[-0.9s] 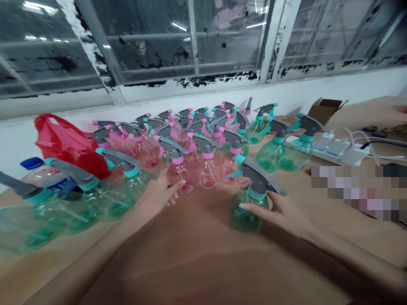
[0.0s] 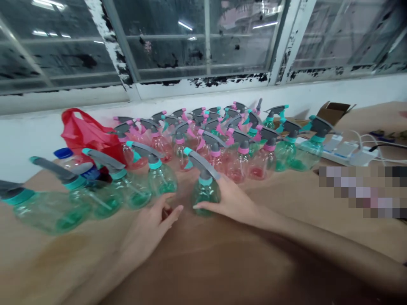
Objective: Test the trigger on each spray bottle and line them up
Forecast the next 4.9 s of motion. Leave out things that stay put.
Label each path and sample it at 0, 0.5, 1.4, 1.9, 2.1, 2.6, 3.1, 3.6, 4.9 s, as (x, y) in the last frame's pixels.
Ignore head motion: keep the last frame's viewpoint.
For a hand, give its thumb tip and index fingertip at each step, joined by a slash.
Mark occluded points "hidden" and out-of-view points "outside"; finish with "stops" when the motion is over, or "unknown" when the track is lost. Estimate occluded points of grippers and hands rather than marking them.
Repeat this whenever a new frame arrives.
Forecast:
green spray bottle: (205, 188) (189, 175) (190, 167) stops
green spray bottle: (286, 149) (286, 149) (284, 148) (296, 160) (303, 164) (317, 164) (313, 160) (310, 164) (257, 209)
pink spray bottle: (216, 161) (216, 161) (216, 161) (216, 158) (215, 158) (226, 157) (237, 154) stops
left hand: (180, 205)/(177, 196) (189, 194)/(174, 176) (230, 177)/(225, 159) (224, 167)/(204, 146) (220, 164)/(205, 145) (226, 161)/(219, 146) (235, 159)/(230, 144) (238, 161)/(228, 147) (224, 201)/(219, 182)
right hand: (197, 208)/(202, 177) (181, 194)/(195, 166) (280, 142)/(294, 136) (289, 156)/(301, 154) (297, 161)/(308, 158) (311, 160)/(322, 157) (303, 156)/(322, 150) (302, 161)/(316, 153) (254, 220)/(253, 190)

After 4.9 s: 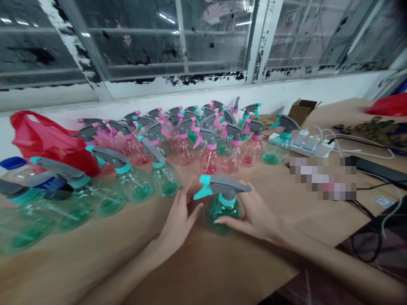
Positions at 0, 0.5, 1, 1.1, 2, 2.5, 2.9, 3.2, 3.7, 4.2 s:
green spray bottle: (225, 208) (230, 204) (236, 196) (235, 196) (213, 195) (199, 194) stops
right hand: (219, 220)/(221, 190) (224, 214)/(227, 186) (228, 208)/(234, 181) (227, 208)/(231, 179) unknown

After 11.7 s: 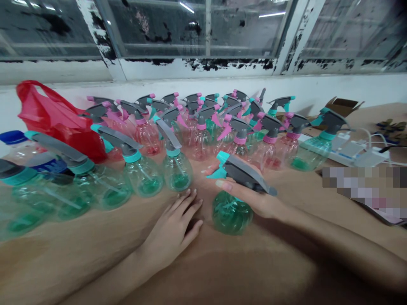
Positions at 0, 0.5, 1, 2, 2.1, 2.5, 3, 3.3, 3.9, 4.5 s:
green spray bottle: (233, 200) (231, 201) (221, 184) (209, 165) (208, 162) (205, 157) stops
green spray bottle: (315, 147) (315, 147) (315, 147) (315, 147) (315, 147) (315, 147) (315, 147) (311, 145) (327, 164) (212, 236)
left hand: (201, 221)/(202, 202) (201, 221)/(201, 201) (200, 221)/(201, 202) (199, 220)/(201, 203) (198, 221)/(201, 202) (198, 220)/(201, 202) (216, 223)/(221, 204) (251, 229)/(257, 210) (261, 227)/(267, 210) (214, 261)/(203, 213)

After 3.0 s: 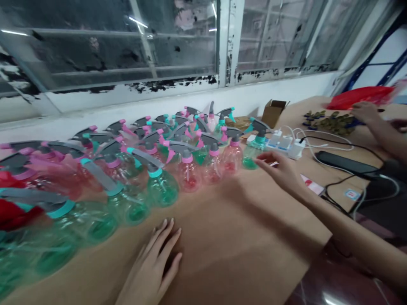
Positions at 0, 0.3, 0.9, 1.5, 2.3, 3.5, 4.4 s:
green spray bottle: (255, 149) (255, 149) (264, 167) (165, 275) (159, 264) (136, 266) (141, 262)
left hand: (177, 254)/(182, 230) (213, 246)/(216, 225) (220, 242)/(224, 223) (171, 301)/(154, 253) outside/(139, 257) (146, 297)/(146, 258) (145, 293)/(145, 258)
right hand: (254, 160)/(256, 160) (258, 141)/(263, 134) (261, 157)/(265, 154) outside/(155, 266) unknown

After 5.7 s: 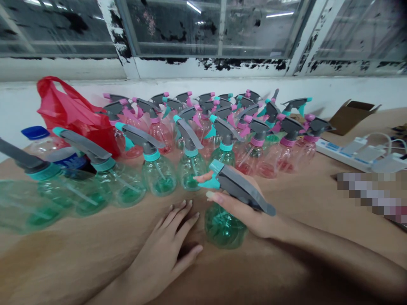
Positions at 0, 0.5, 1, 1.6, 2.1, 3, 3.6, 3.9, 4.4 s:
right hand: (210, 199)/(203, 187) (210, 198)/(201, 184) (210, 198)/(201, 184) (209, 198)/(200, 181) (210, 198)/(211, 193) (211, 199)/(202, 184) (210, 200)/(202, 185) (211, 201)/(204, 186) (212, 198)/(208, 190)

